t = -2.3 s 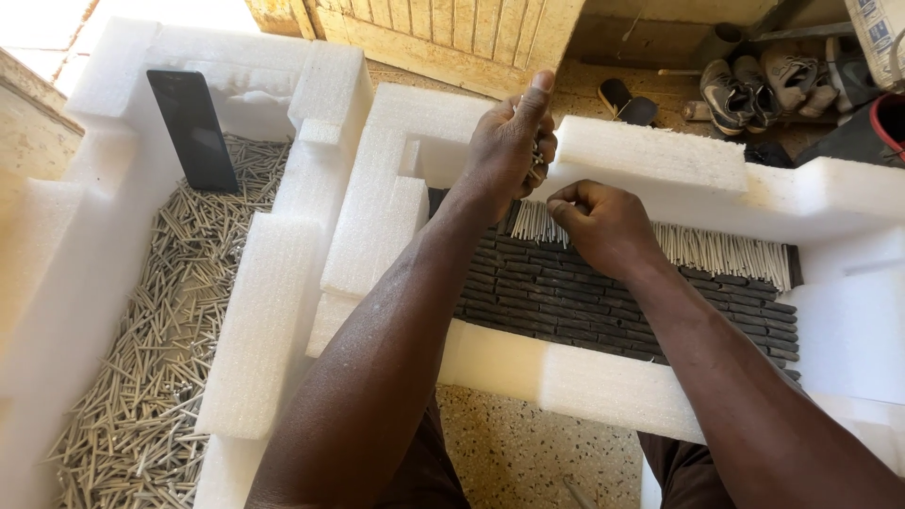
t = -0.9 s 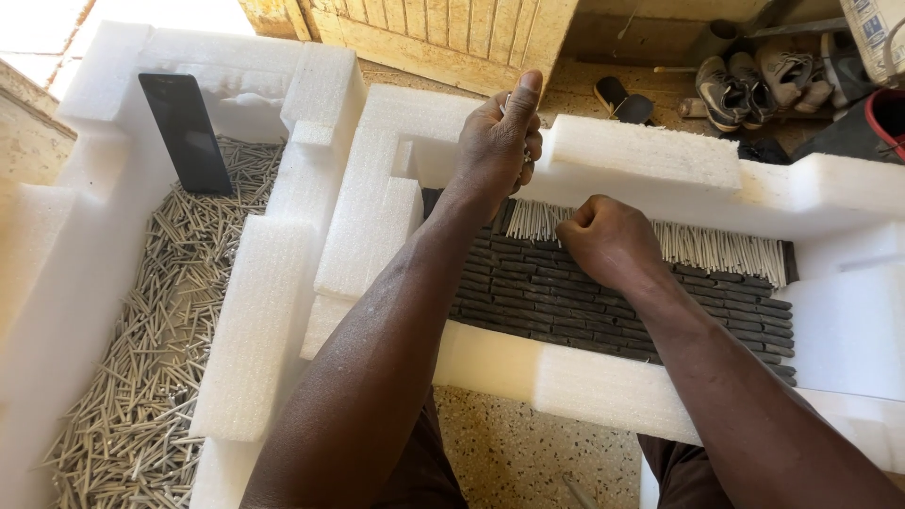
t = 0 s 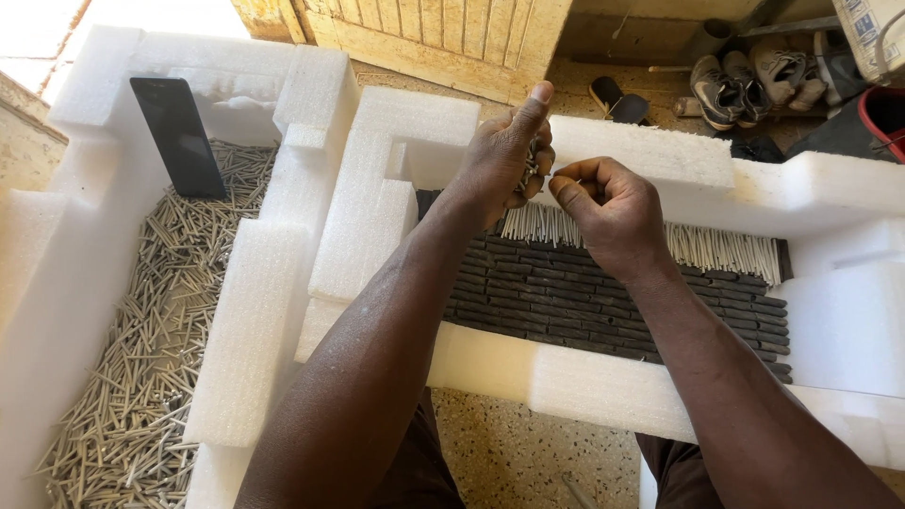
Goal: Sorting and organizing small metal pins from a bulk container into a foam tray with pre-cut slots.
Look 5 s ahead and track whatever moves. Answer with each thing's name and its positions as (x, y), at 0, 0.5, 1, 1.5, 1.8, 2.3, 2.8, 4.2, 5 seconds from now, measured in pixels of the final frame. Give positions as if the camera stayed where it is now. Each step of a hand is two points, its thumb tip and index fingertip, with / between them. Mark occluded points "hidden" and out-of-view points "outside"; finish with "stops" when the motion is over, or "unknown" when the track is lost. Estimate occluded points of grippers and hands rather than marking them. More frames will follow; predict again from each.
thin metal pin: hidden (547, 188) (568, 218) (563, 235) hidden hidden hidden hidden hidden
right hand: (559, 188)/(563, 183) (556, 190)/(555, 188) (586, 231)/(592, 234) (571, 242)/(584, 256) (583, 216)/(594, 229) (563, 198)/(561, 189) (539, 209)/(545, 208) (572, 237)/(571, 230) (562, 195)/(563, 193)

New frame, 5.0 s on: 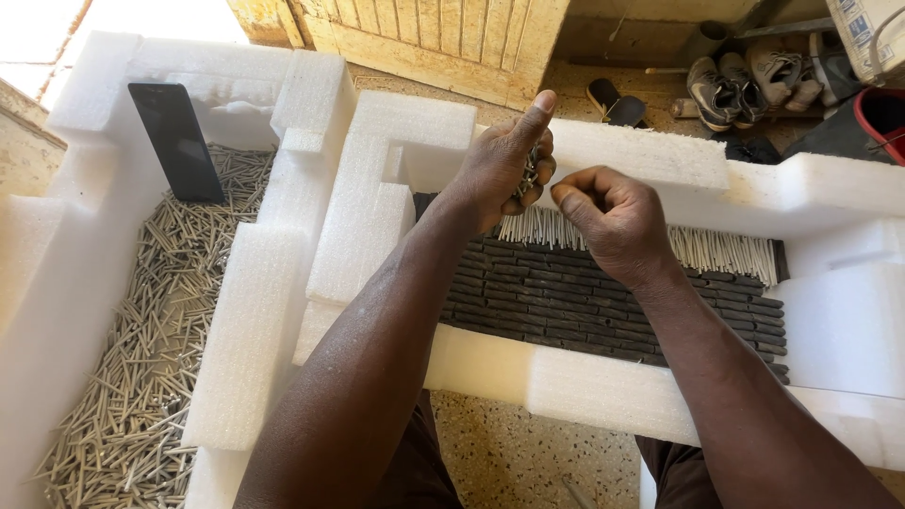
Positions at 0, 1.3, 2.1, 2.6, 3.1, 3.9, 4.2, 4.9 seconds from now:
bunch of small metal pins: (527, 173) (514, 154) (523, 161) (525, 166) (517, 157) (518, 159) (525, 164) (517, 157)
left hand: (538, 97)/(541, 155) (509, 83)/(521, 128) (522, 89)/(537, 139) (532, 91)/(546, 141) (518, 84)/(529, 135) (520, 87)/(530, 135) (526, 89)/(542, 138) (519, 84)/(530, 133)
right hand: (560, 199)/(561, 196) (557, 239)/(573, 259) (560, 195)/(555, 180) (552, 202)/(551, 206) (573, 236)/(581, 242) (560, 220)/(573, 229) (559, 198)/(553, 186) (560, 231)/(571, 243)

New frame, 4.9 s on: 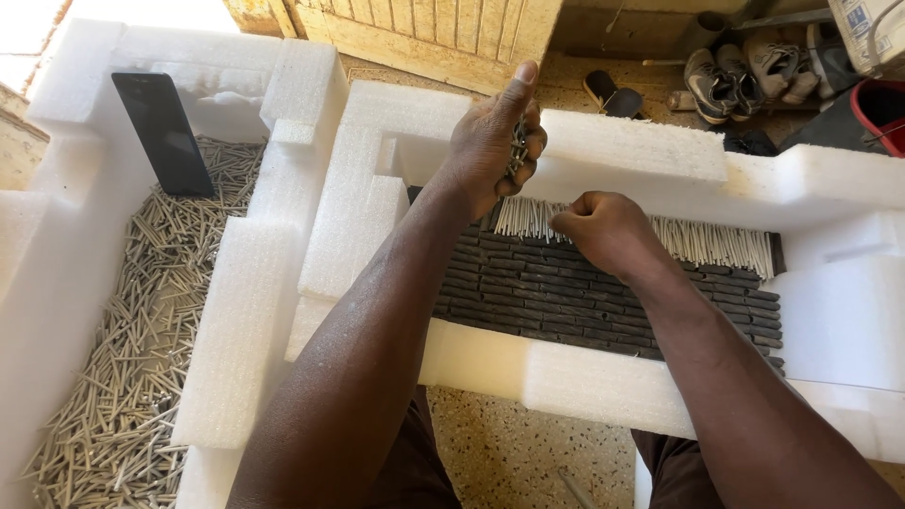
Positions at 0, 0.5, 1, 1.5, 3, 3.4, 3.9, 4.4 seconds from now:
bunch of small metal pins: (516, 147) (517, 148) (522, 154) (527, 166) (520, 160) stops
thin metal pin: hidden hidden hidden (528, 174) (533, 254) (535, 239) stops
left hand: (520, 71)/(530, 124) (520, 72)/(529, 125) (526, 77)/(538, 128) (540, 93)/(544, 143) (530, 85)/(526, 137) stops
right hand: (558, 224)/(569, 237) (539, 215)/(556, 231) (548, 190)/(541, 182) (538, 189)/(540, 170) (537, 244)/(543, 242) (542, 225)/(544, 224) (544, 218)/(544, 220) (537, 254)/(545, 236)

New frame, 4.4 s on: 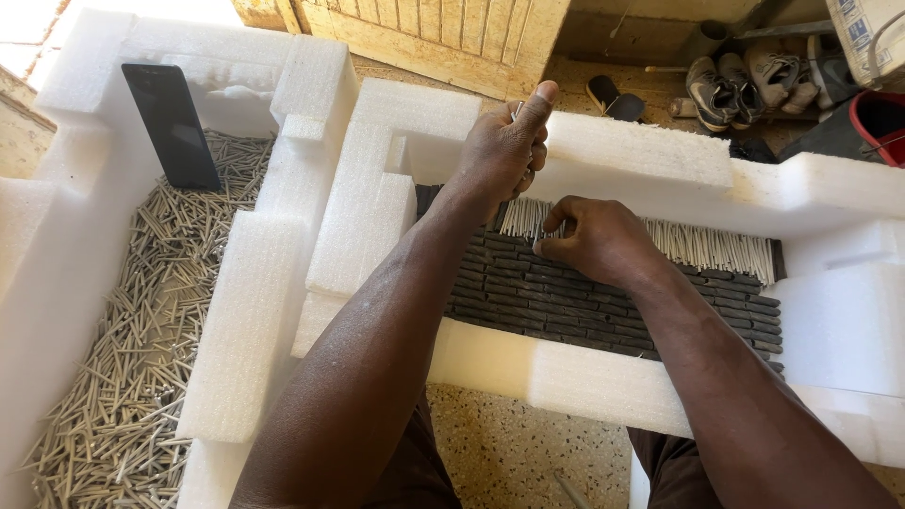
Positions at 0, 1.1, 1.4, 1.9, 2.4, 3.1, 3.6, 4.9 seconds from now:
right hand: (542, 255)/(550, 237) (540, 244)/(543, 215) (551, 234)/(548, 210) (537, 240)/(539, 209) (561, 234)/(543, 205) (545, 232)/(548, 208) (531, 234)/(546, 202) (564, 226)/(573, 227)

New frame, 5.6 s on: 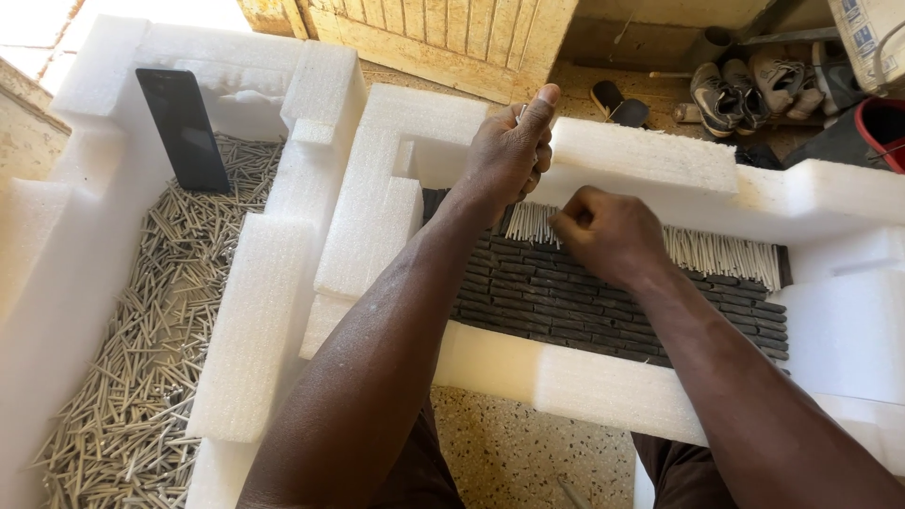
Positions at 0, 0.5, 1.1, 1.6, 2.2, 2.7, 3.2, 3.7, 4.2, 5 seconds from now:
bunch of small metal pins: (532, 164) (539, 166) (538, 178) (532, 168) (535, 169) (537, 177) (539, 184) (545, 187) (539, 193) (537, 187)
thin metal pin: hidden hidden (548, 164) (582, 206) hidden hidden hidden hidden hidden hidden
left hand: (546, 90)/(540, 137) (550, 93)/(545, 144) (552, 106)/(549, 154) (541, 92)/(543, 145) (544, 92)/(544, 144) (552, 99)/(547, 152) (550, 110)/(548, 164) (563, 117)/(553, 174) (560, 116)/(553, 169) (557, 110)/(549, 164)
right hand: (556, 221)/(571, 227) (561, 189)/(570, 185) (549, 170)/(555, 172) (602, 219)/(606, 228) (586, 240)/(592, 243) (587, 201)/(594, 197) (559, 187)/(566, 181) (563, 195)/(556, 189) (580, 220)/(580, 215) (590, 220)/(591, 215)

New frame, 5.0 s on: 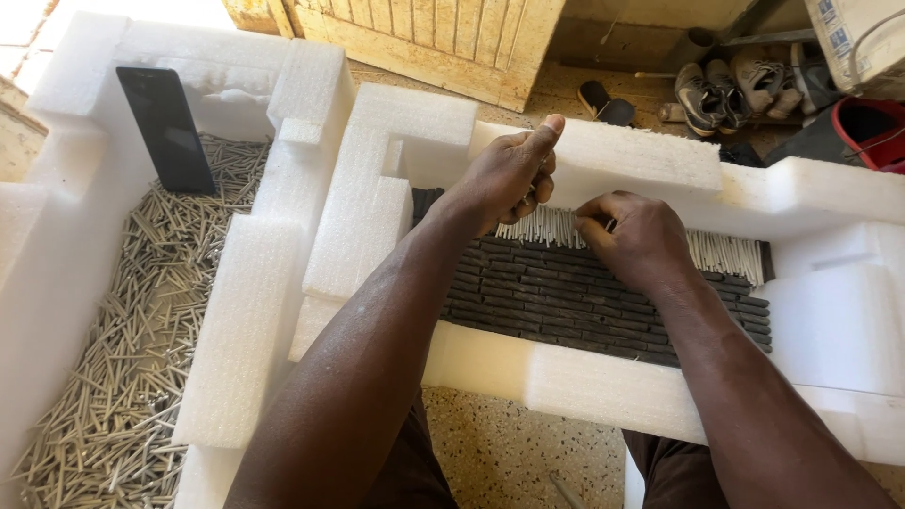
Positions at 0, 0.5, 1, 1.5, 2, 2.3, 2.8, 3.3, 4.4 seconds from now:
bunch of small metal pins: (532, 189) (550, 214) (557, 220) (567, 229) (558, 220) (553, 210) (548, 214) stops
thin metal pin: hidden hidden hidden (581, 211) (610, 176) (594, 182) (577, 217) hidden hidden
left hand: (551, 115)/(543, 166) (549, 126)/(569, 206) (556, 129)/(575, 212) (583, 150)/(586, 230) (591, 167)/(582, 203) (578, 160)/(571, 193) (578, 189)/(566, 216) (583, 169)/(562, 214) (580, 165)/(562, 212)
right hand: (583, 222)/(585, 217) (592, 187)/(582, 181) (601, 196)/(596, 200) (590, 208)/(587, 201) (637, 173)/(630, 167) (617, 188)/(613, 181) (584, 223)/(583, 222) (580, 228)/(588, 244) (571, 224)/(583, 243)

